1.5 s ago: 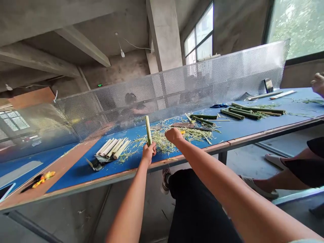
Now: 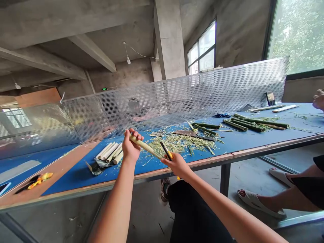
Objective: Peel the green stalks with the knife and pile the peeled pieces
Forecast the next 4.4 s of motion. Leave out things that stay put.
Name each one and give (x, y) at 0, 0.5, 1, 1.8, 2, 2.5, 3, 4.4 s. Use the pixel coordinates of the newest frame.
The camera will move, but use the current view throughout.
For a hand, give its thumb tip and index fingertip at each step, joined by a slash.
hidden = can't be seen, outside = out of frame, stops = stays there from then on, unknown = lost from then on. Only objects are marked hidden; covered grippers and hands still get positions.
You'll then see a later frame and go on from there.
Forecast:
pale green bamboo stalk: (147, 148) (142, 154) (137, 171) (137, 176) (137, 175) (139, 183) (155, 149) (157, 158)
yellow utility knife: (170, 157) (158, 173) (150, 179) (153, 177) (152, 176) (154, 178) (165, 148) (173, 146)
left hand: (129, 129)/(134, 132) (134, 142)/(135, 152) (118, 167)/(122, 179) (118, 172)/(124, 185) (120, 170)/(126, 180) (130, 187)/(140, 180) (159, 152)/(156, 154) (163, 159)/(159, 160)
right hand: (162, 158)/(166, 161) (156, 172)/(154, 169) (148, 181)/(148, 181) (151, 178)/(155, 182) (151, 177)/(155, 180) (152, 178)/(158, 180) (163, 149)/(169, 149) (172, 147)/(174, 146)

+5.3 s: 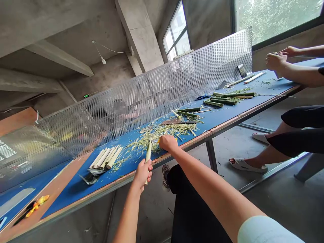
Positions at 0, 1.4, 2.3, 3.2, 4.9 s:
pale green bamboo stalk: (148, 159) (143, 163) (148, 156) (147, 152) hidden
left hand: (153, 159)/(151, 164) (150, 166)/(147, 169) (152, 158)/(151, 162) (151, 156)/(150, 160) unknown

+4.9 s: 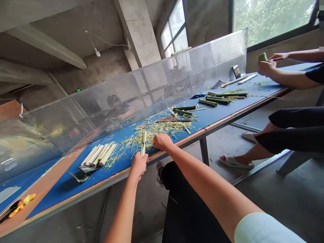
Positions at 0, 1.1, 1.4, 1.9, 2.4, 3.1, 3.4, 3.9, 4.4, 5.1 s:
pale green bamboo stalk: hidden (146, 150) (144, 150) (143, 162) (144, 151) (146, 162) (140, 169) (144, 151) (145, 164) (132, 164)
yellow utility knife: (153, 142) (154, 144) (154, 144) (156, 141) (154, 145) (156, 140) (157, 138) (154, 144) (156, 142) (152, 130)
right hand: (156, 143)/(157, 143) (155, 146)/(156, 145) (155, 146)/(157, 145) (158, 141)/(160, 142) (155, 147)/(156, 146) (157, 141)/(159, 141) (160, 139)/(160, 139) (156, 147)/(157, 146) (158, 142)/(159, 142) (153, 130)/(154, 130)

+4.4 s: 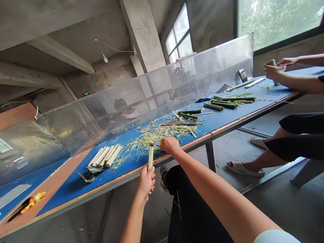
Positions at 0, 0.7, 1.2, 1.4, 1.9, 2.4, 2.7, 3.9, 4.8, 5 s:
pale green bamboo stalk: (150, 165) (138, 164) (139, 166) (138, 161) (126, 170) (136, 176) (133, 173) (116, 183) (120, 156) (120, 152)
yellow utility knife: (161, 144) (158, 132) (153, 137) (150, 137) (144, 140) (162, 126) (159, 136) hidden (167, 134) (167, 134)
left hand: (156, 164)/(153, 169) (145, 160)/(143, 166) (143, 162)/(142, 167) (141, 157)/(141, 161) (132, 167)/(132, 172) (138, 172)/(137, 178) (138, 171)/(138, 176) (122, 182)/(122, 184) unknown
right hand: (163, 144)/(164, 144) (158, 132)/(159, 132) (152, 140)/(153, 140) (149, 137)/(150, 137) (144, 143)/(147, 142) (158, 132)/(162, 136) (157, 139)/(161, 140) (158, 138)/(160, 133) unknown

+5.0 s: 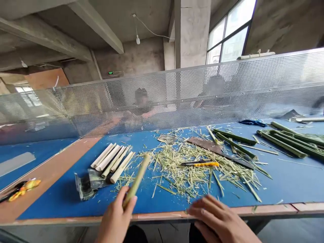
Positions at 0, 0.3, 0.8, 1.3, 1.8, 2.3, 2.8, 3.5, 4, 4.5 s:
pale green bamboo stalk: (137, 181) (140, 198) (156, 180) (145, 150) (178, 150) (171, 143) (156, 147) (151, 155) (152, 159) (149, 161)
curled sandpaper sheet: (90, 184) (90, 184) (83, 184) (114, 146) (143, 146) (147, 135) (148, 136) (148, 143) (148, 147) (149, 145)
left hand: (138, 198)/(134, 195) (136, 207)/(136, 200) (69, 187)/(65, 193) (103, 147)/(101, 141) (140, 141)/(144, 136) (140, 133)/(140, 126) (135, 133)/(146, 130) unknown
right hand: (192, 214)/(179, 203) (156, 197)/(151, 190) (169, 183)/(169, 183) (158, 161)/(158, 162) (189, 162)/(190, 163) (177, 152)/(176, 154) (163, 156)/(162, 161) (160, 168)/(163, 168) (160, 173)/(163, 178) (158, 169)/(155, 181)

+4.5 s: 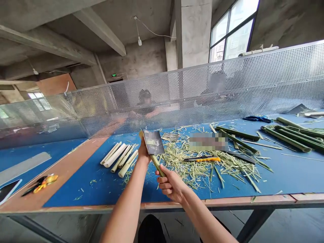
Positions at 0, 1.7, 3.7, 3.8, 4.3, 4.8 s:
pale green bamboo stalk: (153, 157) (157, 153) hidden (155, 146) (165, 148) (165, 147)
curled sandpaper sheet: (152, 143) (160, 142) hidden (159, 144) (169, 152) (160, 140)
left hand: (144, 138)/(148, 140) (150, 135)/(154, 139) unknown
right hand: (161, 163)/(159, 174) (158, 167)/(166, 175) (169, 170)/(170, 177) (179, 161)/(178, 160) (187, 145)/(191, 148) (183, 155)/(188, 156)

